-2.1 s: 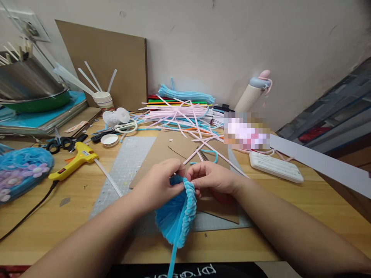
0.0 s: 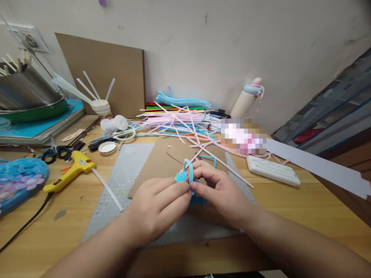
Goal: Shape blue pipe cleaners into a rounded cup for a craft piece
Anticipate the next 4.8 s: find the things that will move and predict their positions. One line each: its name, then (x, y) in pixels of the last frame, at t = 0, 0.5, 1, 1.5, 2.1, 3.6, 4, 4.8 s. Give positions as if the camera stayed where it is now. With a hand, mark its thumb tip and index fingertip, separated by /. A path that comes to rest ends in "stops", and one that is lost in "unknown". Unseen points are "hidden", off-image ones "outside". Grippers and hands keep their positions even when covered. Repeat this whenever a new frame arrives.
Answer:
blue pipe cleaner cup: (190, 189) (193, 195) (188, 202) (189, 203) (189, 201) (197, 210) (200, 212) (202, 217)
left hand: (186, 201)/(191, 201) (187, 190)/(190, 195) (179, 191)/(179, 197) (180, 185)/(182, 193) (178, 185)/(183, 189) (182, 179)/(180, 185) (183, 176)/(180, 183) (187, 180)/(182, 186)
right hand: (190, 186)/(189, 185) (188, 181)/(188, 182) (185, 182)/(187, 185) (185, 188)/(186, 187) (190, 177)/(187, 179) (186, 179)/(183, 184) (186, 180)/(184, 184) (186, 188)/(184, 186)

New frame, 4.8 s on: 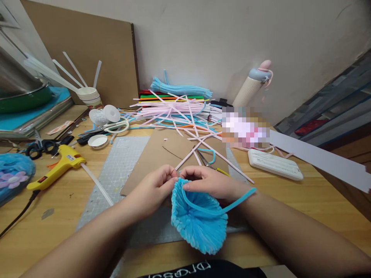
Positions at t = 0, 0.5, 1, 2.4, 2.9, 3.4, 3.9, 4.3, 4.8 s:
blue pipe cleaner cup: (198, 219) (198, 223) (199, 222) (195, 227) (197, 227) (198, 227) (198, 226) (197, 224) (195, 214)
left hand: (182, 178)/(177, 184) (183, 180)/(178, 188) (182, 180)/(177, 187) (184, 183)/(180, 189) (184, 186)/(182, 192) (183, 185)/(182, 191) (182, 184)/(179, 191) (182, 185)/(182, 190) (182, 178)/(180, 183)
right hand: (181, 188)/(179, 185) (183, 186)/(184, 189) (182, 194)/(181, 190) (186, 189)/(188, 187) (186, 195)/(190, 188) (187, 193)/(186, 189) (187, 192)/(183, 192) (188, 194)/(185, 190) (184, 186)/(181, 184)

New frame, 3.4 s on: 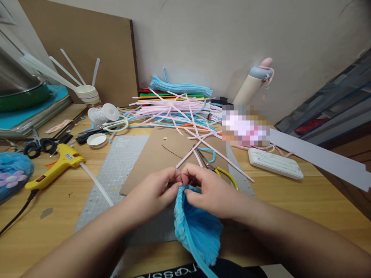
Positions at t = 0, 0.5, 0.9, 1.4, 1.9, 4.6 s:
blue pipe cleaner cup: (198, 226) (198, 225) (197, 224) (195, 213) (192, 201) (213, 196)
left hand: (183, 184)/(182, 190) (182, 183)/(179, 190) (181, 184)/(182, 189) (182, 178)/(180, 182) (184, 181)/(177, 184) (181, 175)/(176, 179)
right hand: (187, 192)/(186, 188) (187, 191)/(183, 191) (188, 193)/(185, 190) (184, 185)/(181, 183) (187, 179)/(187, 176) unknown

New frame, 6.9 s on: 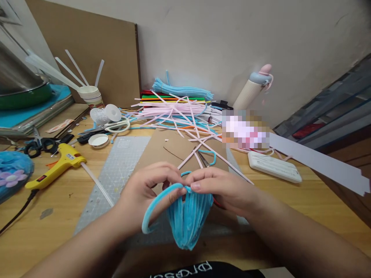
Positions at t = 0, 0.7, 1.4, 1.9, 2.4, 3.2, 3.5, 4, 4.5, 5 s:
blue pipe cleaner cup: (190, 214) (185, 233) (179, 224) (181, 227) (180, 219) (176, 209) (177, 202) (174, 207) (174, 200) (175, 206)
left hand: (187, 190)/(187, 191) (185, 194)/(185, 202) (187, 191)/(183, 195) (184, 188)/(178, 201) (190, 190)/(173, 203) unknown
right hand: (187, 188)/(183, 196) (189, 199)/(188, 205) (178, 200)/(182, 205) (180, 200)/(179, 201) (187, 194)/(188, 203) (183, 188)/(186, 196) (186, 182)/(189, 187) (186, 184)/(178, 178) (190, 183)/(182, 185) (187, 187)/(186, 194)

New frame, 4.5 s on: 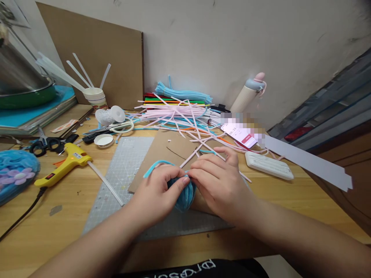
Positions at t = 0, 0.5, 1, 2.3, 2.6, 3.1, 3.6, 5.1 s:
blue pipe cleaner cup: (183, 192) (183, 198) (184, 194) (186, 189) (185, 193) (190, 199) (199, 208) (191, 166)
left hand: (188, 177)/(183, 190) (191, 181)/(188, 192) (195, 194)/(188, 193) (183, 175)/(192, 178) (176, 159)/(173, 161) (166, 145)/(176, 161) (184, 193)/(182, 194) (185, 172)/(177, 180)
right hand: (197, 176)/(189, 179) (194, 181)/(193, 187) (193, 189)/(194, 194) (189, 173)/(188, 179) (181, 167)/(182, 174) (184, 179)/(183, 182) (185, 188)/(186, 192) (194, 180)/(191, 156)

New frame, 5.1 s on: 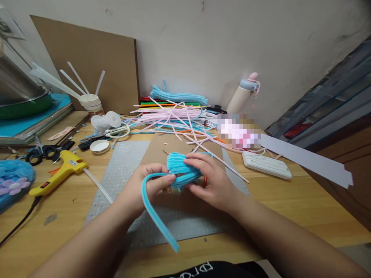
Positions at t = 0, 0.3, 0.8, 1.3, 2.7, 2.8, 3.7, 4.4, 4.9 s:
blue pipe cleaner cup: (184, 170) (177, 154) (168, 164) (159, 165) (160, 168) (161, 168) (171, 166) (188, 165) (184, 158)
scissors with red and yellow handles: (212, 182) (213, 181) (218, 179) hidden (188, 176) (188, 176) (205, 169) stops
left hand: (178, 177)/(171, 184) (170, 164)/(165, 167) (168, 163)/(167, 164) (164, 166)/(165, 165) (169, 173)/(168, 177) (170, 174)/(169, 177) (167, 164)/(167, 156) (181, 171)/(182, 173) (177, 168)/(180, 170)
right hand: (188, 184)/(184, 160) (210, 177)/(216, 179) (221, 187)/(220, 181) unknown

